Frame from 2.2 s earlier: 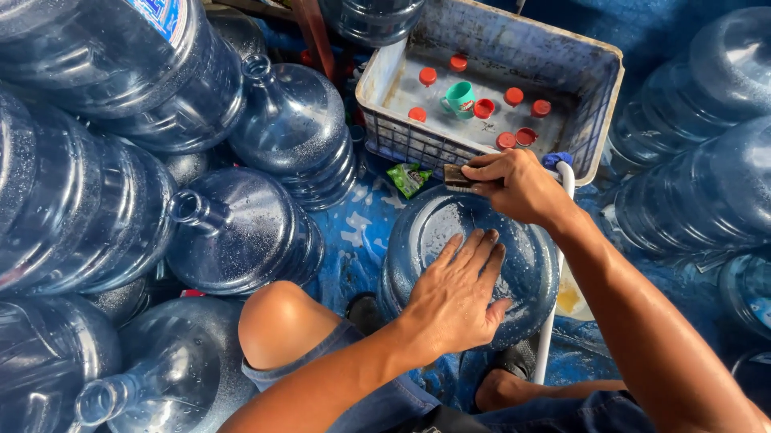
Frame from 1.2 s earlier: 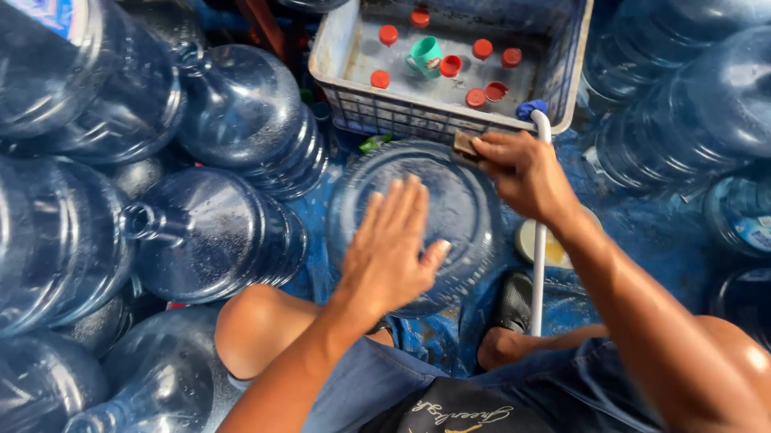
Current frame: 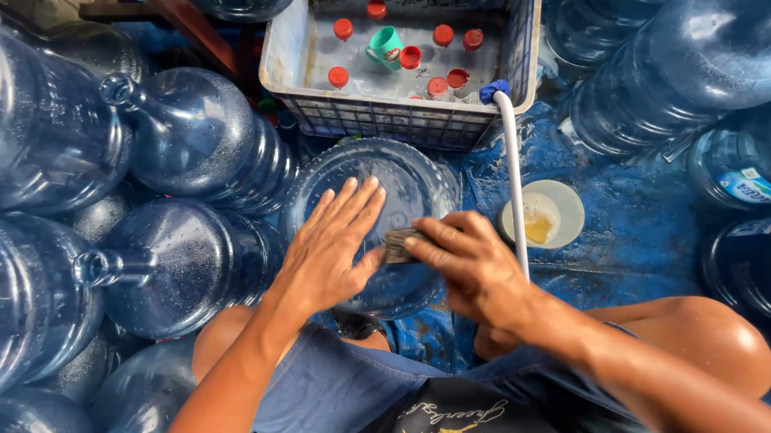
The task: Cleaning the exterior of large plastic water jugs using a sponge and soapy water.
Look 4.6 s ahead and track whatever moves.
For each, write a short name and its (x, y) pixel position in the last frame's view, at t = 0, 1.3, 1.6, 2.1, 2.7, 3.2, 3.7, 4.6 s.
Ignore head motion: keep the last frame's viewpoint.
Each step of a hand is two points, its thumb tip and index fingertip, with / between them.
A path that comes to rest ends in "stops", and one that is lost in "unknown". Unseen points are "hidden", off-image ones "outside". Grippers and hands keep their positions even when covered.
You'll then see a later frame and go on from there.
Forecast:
large blue plastic water jug: (370, 226) (384, 248) (387, 258) (369, 244) (353, 235) (404, 263) (351, 232) (374, 208)
small scrub brush: (405, 245) (432, 225) (442, 199) (407, 178) (450, 252) (343, 187) (400, 160) hidden
left hand: (383, 252)/(380, 193) (393, 293)/(405, 229) (401, 308)/(410, 239) (383, 287)/(384, 219) (366, 270)/(366, 212) (423, 311)/(433, 250) (375, 265)/(371, 202) (402, 222)/(379, 176)
right hand: (443, 259)/(396, 237) (472, 260)/(429, 222) (469, 224)/(443, 199) (435, 201)/(406, 175) (452, 279)/(459, 242) (373, 175)/(335, 180) (423, 180)/(399, 156) (551, 199)/(558, 195)

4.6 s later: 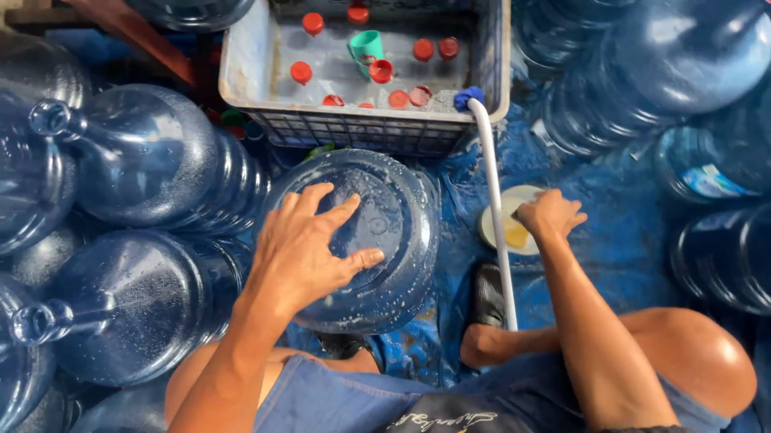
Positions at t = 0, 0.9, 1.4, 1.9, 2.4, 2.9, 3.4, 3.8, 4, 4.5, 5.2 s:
large blue plastic water jug: (349, 241) (353, 243) (348, 213) (367, 172) (384, 222) (385, 227) (376, 221) (361, 211) (357, 208) (352, 201) (408, 201)
green plastic mug: (366, 52) (390, 53) (399, 36) (464, 28) (489, 170) (490, 193) (478, 187) (487, 103) (433, 53) (398, 95) (503, 141)
left hand: (381, 257)/(353, 203) (303, 251)/(288, 238) (280, 246)/(289, 206) (331, 182)/(280, 134) (375, 234)/(360, 207) (388, 258)/(388, 229) (414, 269)/(414, 232) (395, 280)/(384, 215) (401, 287)/(392, 231) (380, 244)/(384, 217) (427, 240)/(437, 201)
right hand: (527, 208)/(533, 202) (402, 59)/(398, 57) (413, 49)/(396, 34) (486, 47)/(468, 19) (496, 187)/(509, 105) (483, 222)/(510, 137) (469, 209)/(492, 152) (487, 134)/(502, 66) (430, 87)/(437, 25) (412, 95)/(394, 88) (510, 161)/(530, 90)

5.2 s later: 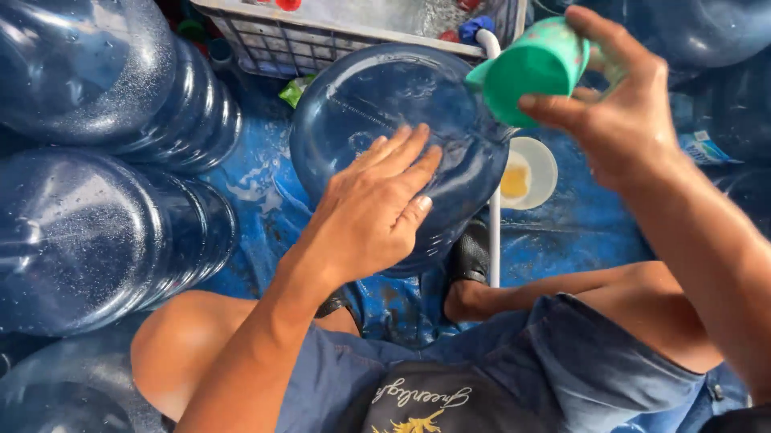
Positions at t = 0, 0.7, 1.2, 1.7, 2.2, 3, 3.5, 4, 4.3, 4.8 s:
large blue plastic water jug: (400, 150) (398, 168) (391, 166) (413, 163) (400, 155) stops
small scrub brush: hidden hidden hidden hidden hidden (544, 184) (466, 215) (473, 202) (466, 208) (480, 197)
green plastic mug: (534, 72) (565, 127) (577, 113) (451, 5) stops
left hand: (421, 202)/(435, 153) (425, 238)/(426, 182) (415, 245)/(415, 187) (450, 249)/(431, 203) (428, 257)/(408, 209) (429, 240)/(416, 190) (445, 232)/(433, 177) stops
right hand: (528, 109)/(567, 12) (521, 174)/(597, 83) (562, 117)/(605, 59) (561, 99)/(555, 81) (493, 192)/(491, 178) (538, 165)/(534, 179) (474, 241)/(478, 200) (480, 222)/(479, 188) (472, 227)/(471, 197) (482, 222)/(491, 184)

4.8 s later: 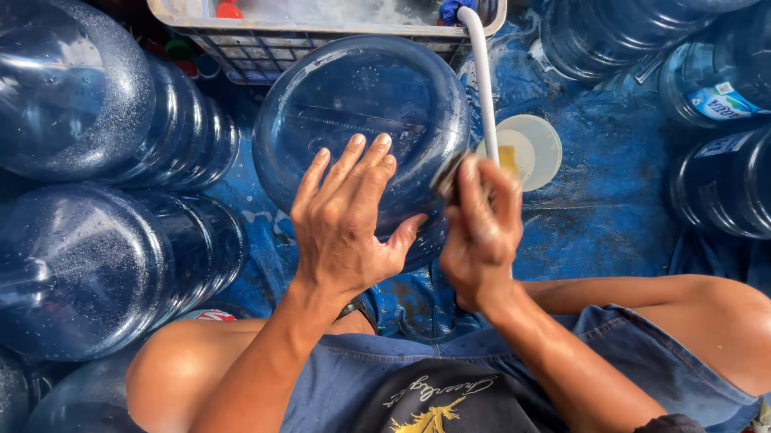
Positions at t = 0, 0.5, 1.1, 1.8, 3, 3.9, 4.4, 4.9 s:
large blue plastic water jug: (361, 144) (361, 145) (358, 145) (364, 152) (390, 148) (381, 145) stops
small scrub brush: (451, 178) (456, 192) (444, 199) (481, 155) (504, 196) (489, 193) (480, 190) (479, 187)
left hand: (416, 216)/(395, 164) (416, 216)/(392, 162) (411, 214)/(387, 165) (410, 220)/(392, 155) (405, 234)/(405, 155) (414, 222)/(402, 148) (424, 224)/(404, 147) (415, 228)/(410, 154)
right hand: (458, 204)/(456, 163) (451, 218)/(467, 183) (441, 218)/(449, 190) (471, 175)/(489, 133) (523, 192)/(515, 164) (511, 188)/(495, 166) (505, 179)/(486, 162) (505, 176)/(487, 156)

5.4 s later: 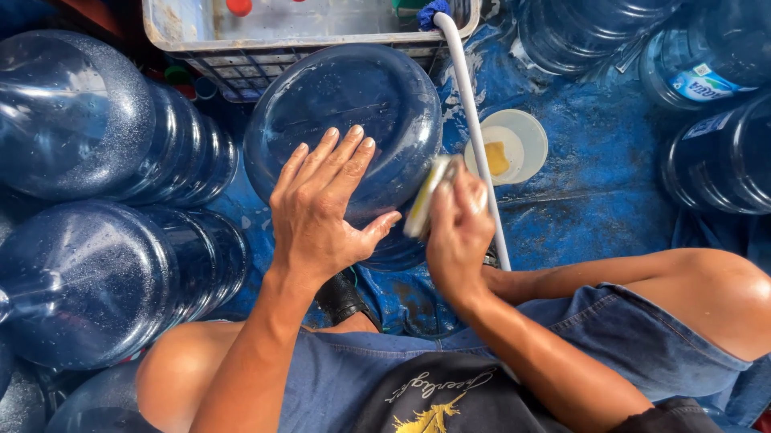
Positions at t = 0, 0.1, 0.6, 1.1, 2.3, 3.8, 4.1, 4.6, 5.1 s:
small scrub brush: (430, 196) (441, 180) (412, 221) (440, 169) (416, 201) (443, 154) (437, 146) (410, 195) (403, 205)
left hand: (388, 217)/(373, 145) (391, 217)/(374, 146) (382, 216)/(366, 144) (388, 220)/(373, 150) (382, 223)/(370, 150) (377, 225)/(372, 154) (379, 225)/(374, 153) (371, 229)/(373, 157) (365, 224)/(366, 152)
right hand: (440, 191)/(449, 158) (450, 175)/(457, 142) (412, 220)/(423, 181) (433, 187)/(449, 146) (421, 217)/(416, 202) (439, 181)/(442, 148) (440, 168)/(437, 136) (418, 212)/(414, 201) (407, 217)/(396, 213)

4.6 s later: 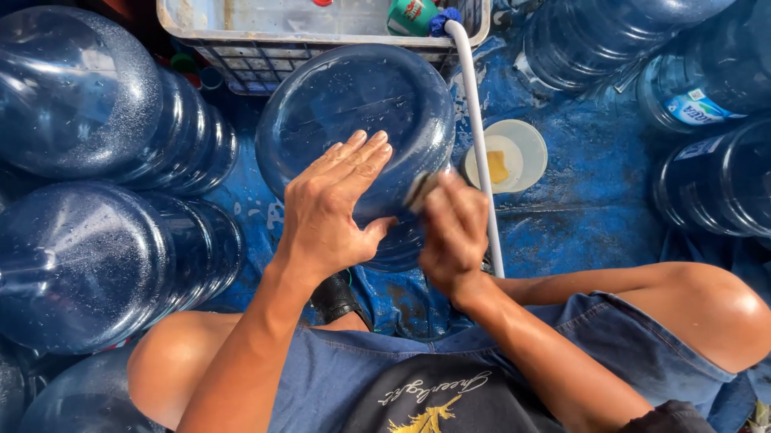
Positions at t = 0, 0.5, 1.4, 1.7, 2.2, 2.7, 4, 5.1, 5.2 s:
large blue plastic water jug: (355, 149) (353, 148) (360, 149) (365, 153) (409, 169) (422, 171) (390, 153) (368, 147) (367, 149)
small scrub brush: (424, 191) (414, 201) (414, 176) (434, 171) (499, 169) (494, 160) (618, 139) (458, 161) (458, 158)
left hand: (382, 222)/(390, 151) (376, 217)/(384, 145) (379, 224)/(394, 151) (384, 231)/(398, 159) (421, 262)/(439, 184) (427, 271)/(447, 202) (394, 239)/(410, 156) (403, 223)/(392, 137) (399, 225)/(394, 137)
right hand: (430, 209)/(428, 197) (416, 214)/(408, 208) (430, 207)/(408, 178) (451, 196)/(428, 174) (536, 199)/(503, 167) (536, 186)/(491, 160) (633, 156)/(629, 120) (462, 192)/(469, 153) (459, 191)/(466, 149)

